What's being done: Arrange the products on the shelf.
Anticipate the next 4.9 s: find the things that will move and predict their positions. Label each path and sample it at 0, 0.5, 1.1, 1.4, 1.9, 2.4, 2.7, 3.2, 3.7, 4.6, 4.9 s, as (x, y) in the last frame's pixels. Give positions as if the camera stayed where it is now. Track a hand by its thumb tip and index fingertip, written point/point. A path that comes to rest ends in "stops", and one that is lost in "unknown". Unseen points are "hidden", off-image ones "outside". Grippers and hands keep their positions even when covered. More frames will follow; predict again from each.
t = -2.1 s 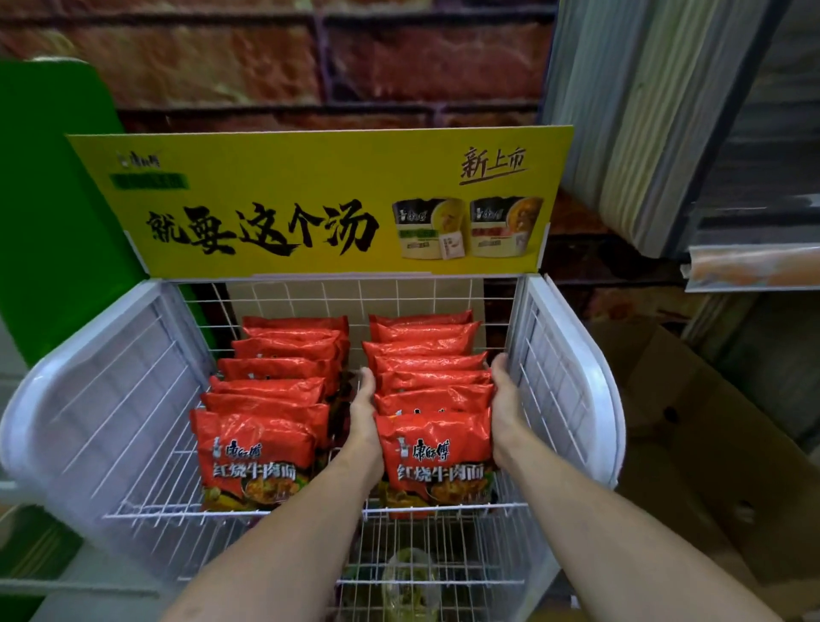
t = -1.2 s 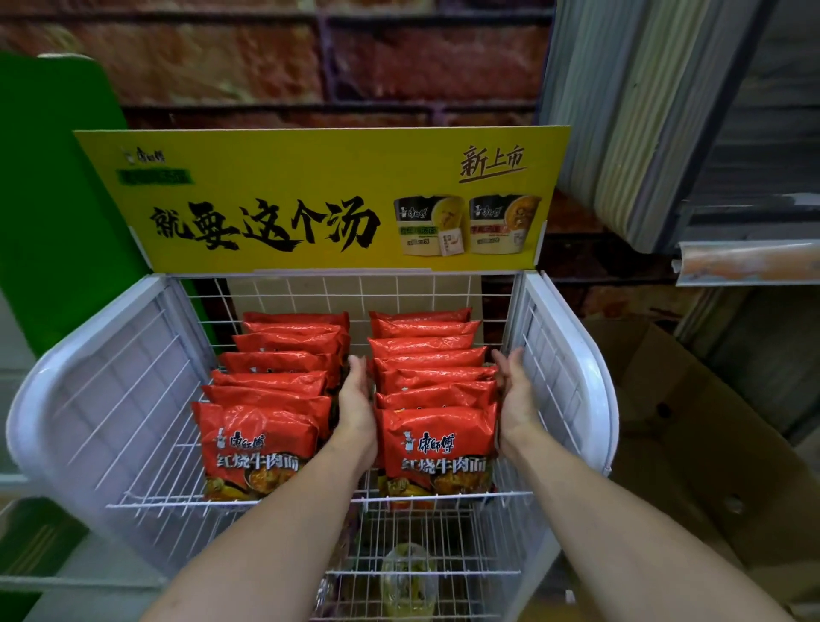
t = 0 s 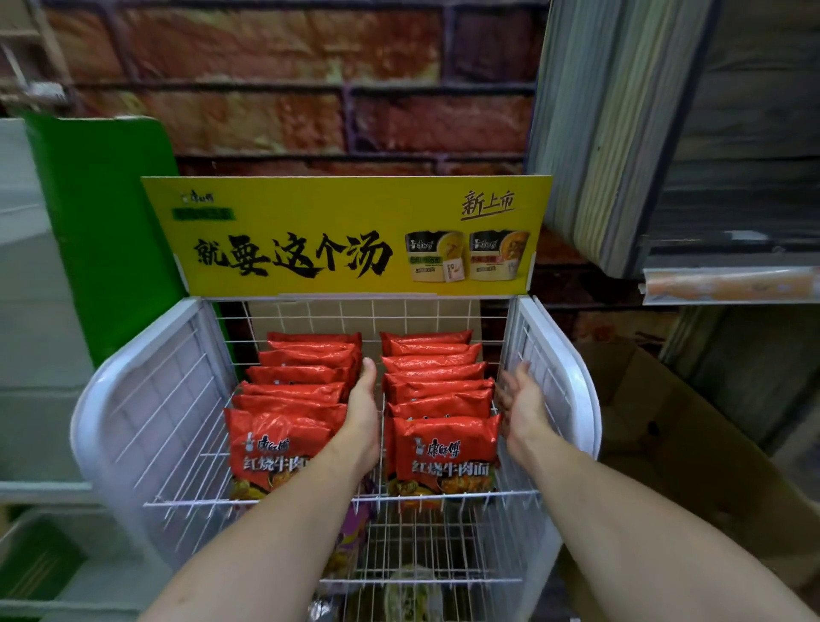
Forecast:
row of red noodle packets: (295, 410) (295, 410) (295, 410) (295, 410) (300, 408) (313, 406) (316, 408) (309, 415) (314, 416) (314, 395) (314, 395)
left hand: (379, 355)/(417, 382) (430, 489)/(399, 419) (429, 470)/(394, 404) (419, 458)/(379, 381) (298, 463)/(208, 388) (264, 487)/(264, 420) (267, 483)/(261, 423) (235, 344)/(272, 372) (226, 337)/(272, 354) (233, 547)/(198, 512) (285, 590)/(232, 556)
right hand: (522, 360)/(498, 374) (457, 490)/(473, 426) (447, 469)/(474, 408) (442, 429)/(495, 366) (287, 476)/(337, 386) (288, 490)/(334, 428) (279, 485)/(327, 429) (342, 335)/(324, 357) (320, 324)/(360, 334) (293, 562)/(331, 516) (327, 599)/(368, 555)

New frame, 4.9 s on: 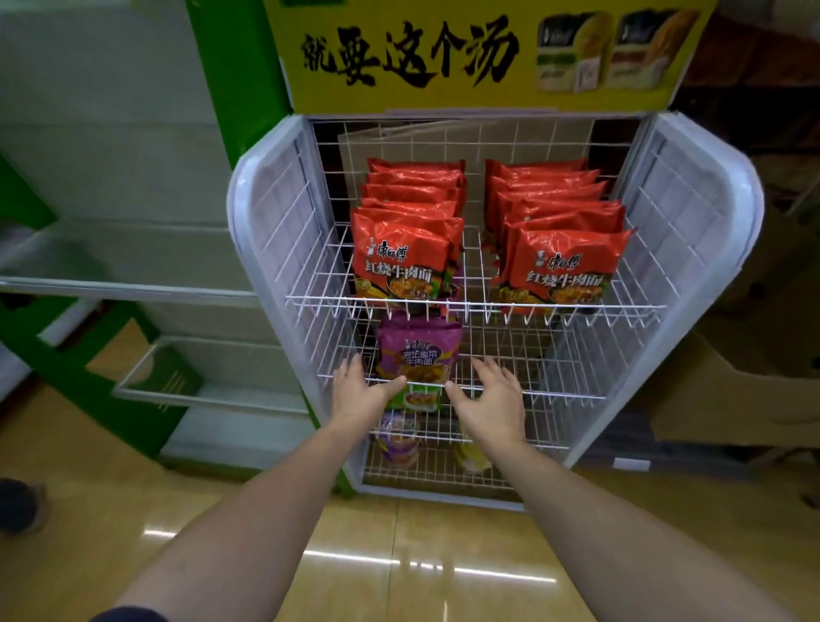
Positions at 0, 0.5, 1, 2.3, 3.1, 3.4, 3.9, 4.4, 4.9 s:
row of purple noodle packets: (419, 349) (420, 336) stops
row of green noodle packets: (415, 396) (415, 396) (415, 396) (415, 396) (412, 384) (415, 377) (412, 377) (412, 383) (412, 384)
left hand: (406, 374)/(354, 351) (414, 373)/(396, 323) (417, 360)/(397, 320) (415, 355)/(364, 313) (416, 405)/(382, 357) (412, 402)/(397, 365) (414, 397)/(387, 351) (409, 391)/(371, 354) (388, 464)/(383, 439)
right hand: (446, 379)/(475, 357) (423, 370)/(434, 340) (417, 359)/(438, 320) (412, 358)/(461, 324) (407, 406)/(445, 377) (415, 400)/(423, 373) (408, 399)/(442, 353) (411, 401)/(445, 358) (404, 483)/(402, 465)

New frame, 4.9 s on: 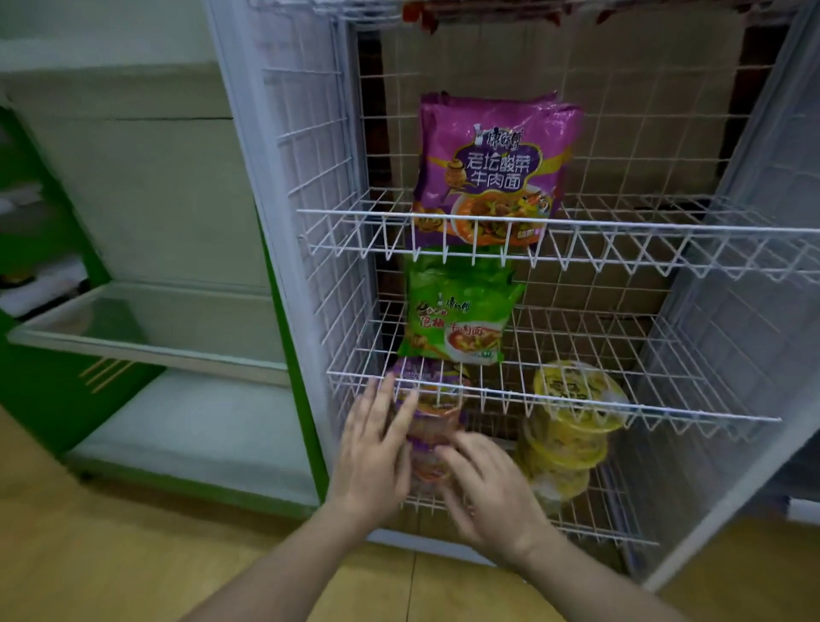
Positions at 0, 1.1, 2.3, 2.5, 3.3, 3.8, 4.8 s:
stack of purple noodle cups: (430, 417) (430, 412) (434, 386) (433, 391) (445, 397) stops
left hand: (413, 442)/(409, 382) (432, 484)/(390, 427) (433, 423)/(404, 381) (438, 430)/(392, 383) (541, 505)/(513, 436) (568, 431)/(535, 391) (548, 478)/(520, 426)
right hand: (442, 479)/(441, 442) (423, 484)/(459, 434) (433, 427)/(456, 396) (434, 431)/(460, 396) (557, 517)/(592, 487) (600, 430)/(608, 408) (547, 482)/(598, 435)

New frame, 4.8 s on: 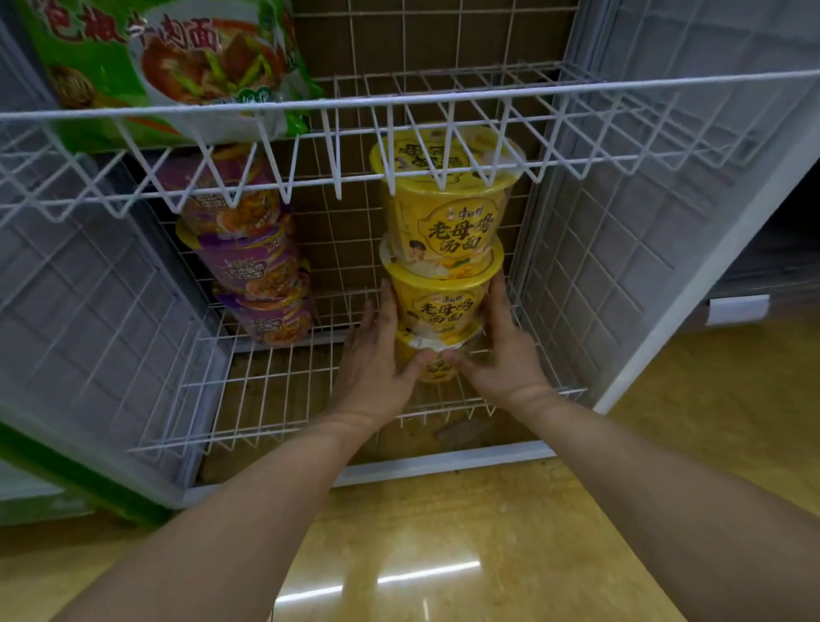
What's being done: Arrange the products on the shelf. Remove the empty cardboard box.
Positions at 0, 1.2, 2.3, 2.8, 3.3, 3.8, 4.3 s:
stack of yellow noodle cups: (442, 263) (431, 224) hidden hidden hidden hidden hidden
left hand: (435, 343)/(381, 276) (424, 301)/(373, 247) unknown
right hand: (433, 350)/(495, 265) (421, 304)/(468, 246) unknown

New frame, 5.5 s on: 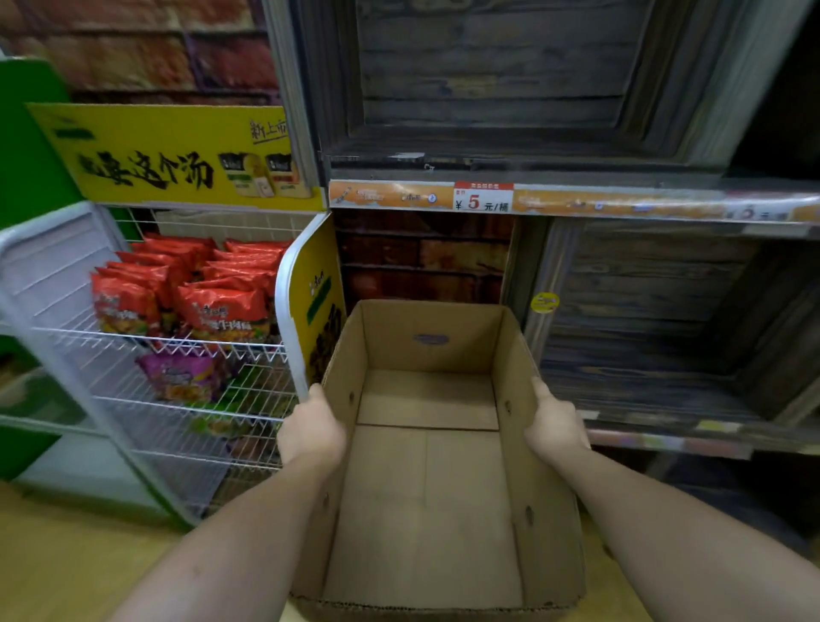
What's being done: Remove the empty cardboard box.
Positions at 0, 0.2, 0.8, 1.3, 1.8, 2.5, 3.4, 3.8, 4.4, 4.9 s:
empty cardboard box: (433, 462) (436, 507) outside hidden hidden hidden hidden hidden hidden hidden
left hand: (322, 417)/(317, 393) (309, 457)/(303, 427) outside unknown
right hand: (540, 426)/(539, 372) (562, 477)/(563, 409) (384, 603)/(375, 502) unknown

